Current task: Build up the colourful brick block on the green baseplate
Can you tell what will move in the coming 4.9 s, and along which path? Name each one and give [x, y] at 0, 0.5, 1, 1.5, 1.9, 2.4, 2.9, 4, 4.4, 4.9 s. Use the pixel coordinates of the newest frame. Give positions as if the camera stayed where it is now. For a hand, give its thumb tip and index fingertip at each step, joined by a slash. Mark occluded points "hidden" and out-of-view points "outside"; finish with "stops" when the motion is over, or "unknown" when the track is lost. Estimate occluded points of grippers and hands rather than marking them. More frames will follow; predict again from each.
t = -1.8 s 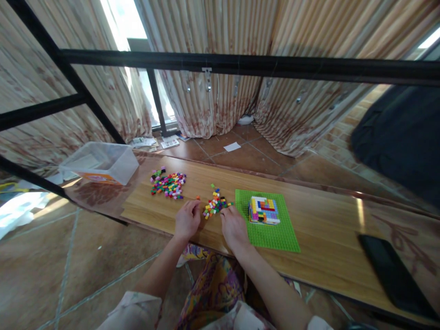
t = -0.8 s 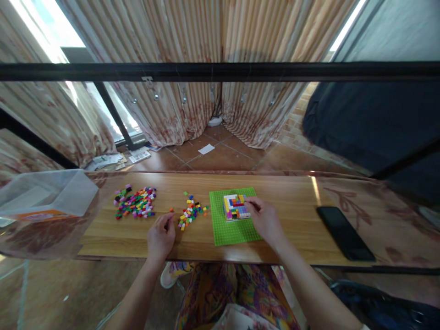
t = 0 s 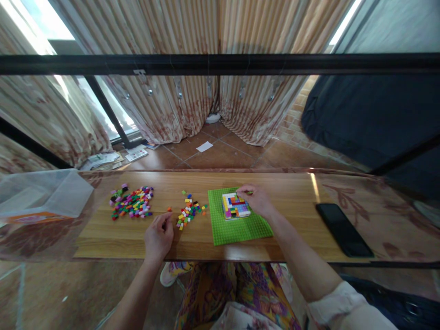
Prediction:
small dark brick: hidden hidden hidden hidden [199, 216] [199, 235] [237, 205] [232, 201] [231, 200] hidden
right hand: [238, 193]/[236, 194] [236, 195]/[234, 195] [230, 203]/[226, 202] [206, 217]/[201, 218] [202, 218]/[199, 221] [201, 236]/[197, 238] [240, 208]/[235, 206] [233, 201]/[231, 202] stops

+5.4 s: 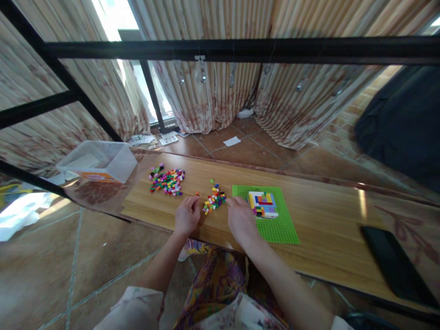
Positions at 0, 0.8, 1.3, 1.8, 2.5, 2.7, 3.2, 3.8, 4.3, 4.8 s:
small yellow brick: hidden hidden [255, 219] [259, 226] [269, 195] hidden hidden hidden hidden hidden
left hand: [197, 203]/[202, 200] [198, 202]/[202, 200] [226, 219]/[225, 208] [257, 231]/[257, 230] [205, 206]/[202, 206] [196, 206]/[195, 206] [198, 208]/[198, 208] stops
right hand: [232, 207]/[223, 205] [238, 211]/[233, 210] [255, 223]/[253, 217] [259, 228]/[257, 227] [270, 199]/[265, 200] [267, 199]/[263, 202] [265, 200]/[264, 203] [264, 200]/[263, 202] [263, 200]/[261, 202] [267, 205]/[260, 198]

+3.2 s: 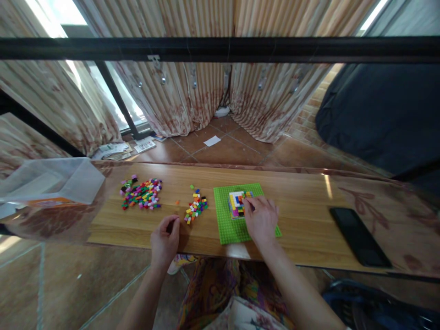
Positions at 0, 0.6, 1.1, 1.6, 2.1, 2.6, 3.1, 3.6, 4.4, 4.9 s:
left hand: [178, 220]/[179, 219] [179, 220]/[180, 220] [179, 220]/[180, 220] [179, 221]/[180, 220] [179, 220]/[180, 220] [235, 234]/[236, 225] [219, 228]/[221, 220] [181, 221]/[181, 217] stops
right hand: [245, 200]/[245, 203] [245, 200]/[244, 202] [244, 200]/[242, 202] [248, 205]/[240, 198] [249, 205]/[240, 196] [238, 233]/[230, 231] [247, 204]/[241, 203] [243, 200]/[238, 202] [250, 209]/[238, 200] [249, 208]/[236, 202]

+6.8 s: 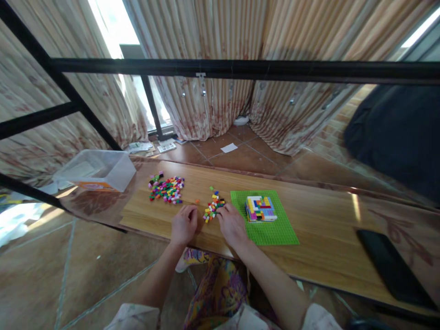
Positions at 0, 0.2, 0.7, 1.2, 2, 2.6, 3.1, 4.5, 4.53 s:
small blue brick: hidden [219, 211] [266, 209] [266, 198] [267, 197] [263, 197] [261, 198] hidden hidden
right hand: [218, 214]/[216, 215] [220, 214]/[217, 215] [269, 213]/[265, 209] [268, 199]/[263, 200] [269, 196]/[266, 194] [265, 196]/[263, 198] [264, 197]/[261, 201] [258, 218]/[261, 195] [258, 221]/[261, 195]

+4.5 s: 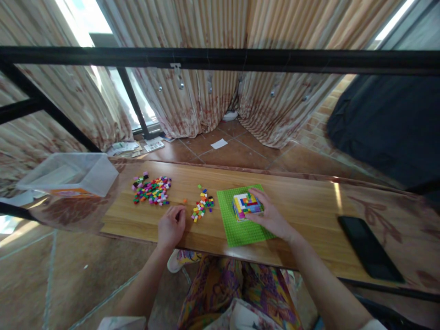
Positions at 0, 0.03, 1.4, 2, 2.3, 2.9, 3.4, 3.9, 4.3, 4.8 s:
small orange brick: [186, 201] [186, 201] [186, 201] [214, 196] [229, 193] [260, 188] [252, 192] [252, 191] [251, 192] hidden
right hand: [246, 214]/[248, 191] [246, 217]/[248, 191] [203, 218]/[198, 219] [184, 203]/[183, 206] [186, 201]/[184, 205] [260, 189]/[258, 189] [252, 192]/[251, 193] stops

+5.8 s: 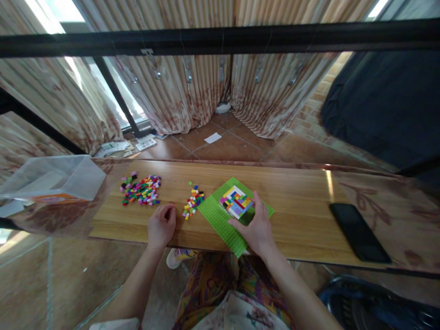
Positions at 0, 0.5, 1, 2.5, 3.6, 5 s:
small green brick: hidden hidden hidden [251, 210] [257, 189] hidden
right hand: [231, 219]/[254, 192] [241, 213]/[256, 191] [220, 222]/[216, 215] [252, 213]/[251, 209] [260, 195]/[252, 186] [240, 219]/[234, 214]

